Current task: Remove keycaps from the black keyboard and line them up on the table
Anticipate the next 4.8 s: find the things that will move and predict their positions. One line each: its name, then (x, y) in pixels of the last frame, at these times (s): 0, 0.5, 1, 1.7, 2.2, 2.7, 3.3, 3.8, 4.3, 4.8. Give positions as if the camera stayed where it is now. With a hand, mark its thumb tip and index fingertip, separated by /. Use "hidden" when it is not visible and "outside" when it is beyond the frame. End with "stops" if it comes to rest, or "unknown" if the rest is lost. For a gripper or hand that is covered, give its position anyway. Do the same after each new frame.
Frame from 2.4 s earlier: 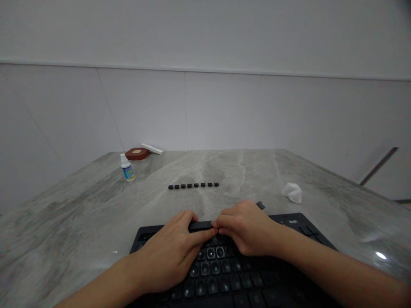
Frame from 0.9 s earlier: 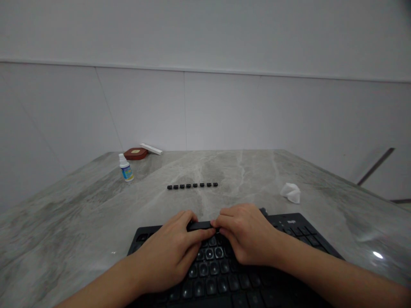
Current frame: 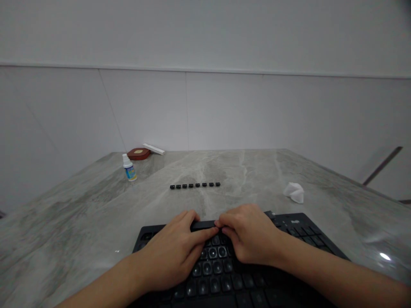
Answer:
wire keycap puller with black handle: (268, 214) (268, 216) (269, 215) (271, 212) (272, 216) (276, 207) (269, 208) (229, 225) (266, 208) (263, 204)
right hand: (228, 232)/(225, 235) (229, 235)/(224, 235) (228, 233)/(222, 234) (230, 232)/(226, 235) (228, 230)/(227, 235) (235, 220)/(228, 219) (232, 224)/(227, 225) (235, 226)/(227, 226) (233, 227)/(226, 227) (235, 234)/(225, 231)

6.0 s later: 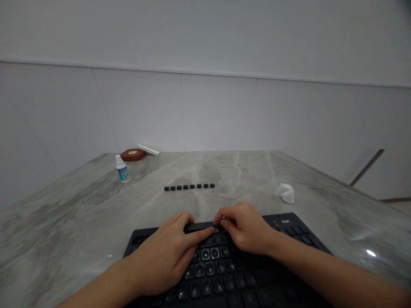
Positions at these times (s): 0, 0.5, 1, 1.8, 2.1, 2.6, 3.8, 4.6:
wire keycap puller with black handle: (224, 226) (225, 226) (218, 229) (256, 205) (249, 208) (254, 209) (263, 219) (261, 211)
right hand: (225, 223)/(216, 226) (226, 223)/(217, 225) (219, 223)/(216, 227) (223, 230)/(217, 229) (224, 234)/(214, 236) (222, 233)/(209, 233) (224, 233)/(213, 231) (220, 226)/(223, 232)

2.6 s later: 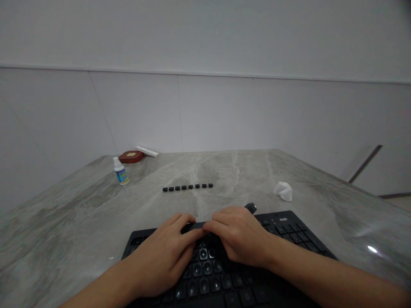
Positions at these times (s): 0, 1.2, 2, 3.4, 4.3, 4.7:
wire keycap puller with black handle: (250, 208) (260, 218) (257, 209) (212, 229) (258, 215) (259, 215)
left hand: (191, 246)/(210, 236) (193, 245)/(213, 231) (190, 248)/(214, 229) (195, 243)/(209, 227) (205, 234)/(211, 229) (206, 226)/(211, 227)
right hand: (219, 232)/(206, 232) (221, 232)/(211, 231) (217, 225)/(221, 231) (216, 227)/(212, 228) (217, 225)/(220, 230) (216, 223)/(218, 226)

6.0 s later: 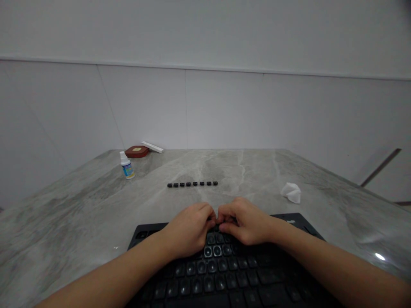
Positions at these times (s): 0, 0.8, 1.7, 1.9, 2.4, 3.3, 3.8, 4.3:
wire keycap puller with black handle: (224, 221) (225, 220) (263, 207) (263, 207) (262, 204) (260, 208) (257, 207) (254, 205)
left hand: (212, 222)/(213, 226) (212, 223)/(213, 226) (212, 220)/(214, 224) (213, 224)/(215, 227) (210, 227)/(213, 230) (220, 229)/(222, 237) stops

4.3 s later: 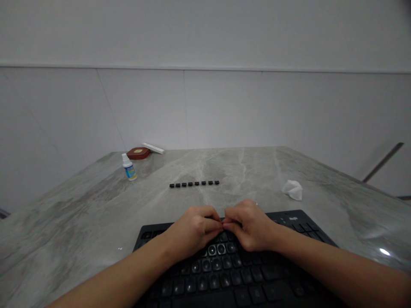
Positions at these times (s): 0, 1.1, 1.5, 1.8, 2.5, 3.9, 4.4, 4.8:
wire keycap puller with black handle: (256, 204) (260, 206) (232, 225) (232, 222) (229, 235) (241, 176) (233, 178) (259, 182)
black keycap: hidden hidden hidden hidden (223, 225) (230, 177) (224, 180) (223, 182)
left hand: (223, 230)/(225, 236) (224, 229)/(226, 234) (224, 229)/(231, 232) (220, 223)/(229, 226) (209, 220)/(222, 222) (205, 219)/(216, 216) (202, 218)/(214, 216) (201, 219)/(216, 215)
right hand: (229, 226)/(231, 232) (227, 222)/(229, 229) (232, 220)/(231, 227) (231, 218)/(231, 224) (231, 231)/(231, 235) (231, 180)/(229, 178) (227, 180)/(224, 180) (226, 183)/(222, 181)

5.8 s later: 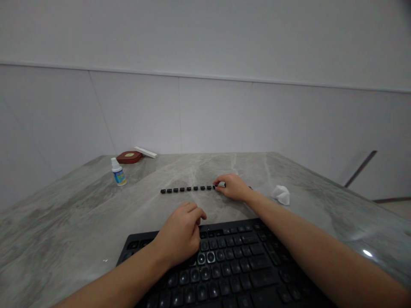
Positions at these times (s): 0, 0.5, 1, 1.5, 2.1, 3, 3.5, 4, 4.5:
wire keycap puller with black handle: (250, 188) (226, 178) (227, 179) (229, 177) (229, 179) (263, 181) (248, 190) (221, 224) (248, 201)
left hand: (191, 226)/(206, 223) (204, 224)/(208, 226) (208, 219)/(199, 232) (211, 225)/(203, 232) (212, 226)/(201, 233) outside/(233, 234) (219, 298)/(234, 240) (208, 236)/(203, 225) (193, 220)/(198, 221)
right hand: (217, 188)/(213, 186) (219, 180)/(218, 176) (220, 179)/(219, 178) (221, 177)/(220, 178) (221, 176)/(221, 179) (218, 185)/(226, 186) (246, 198)/(261, 208) (215, 214)/(224, 221) (207, 216)/(211, 218)

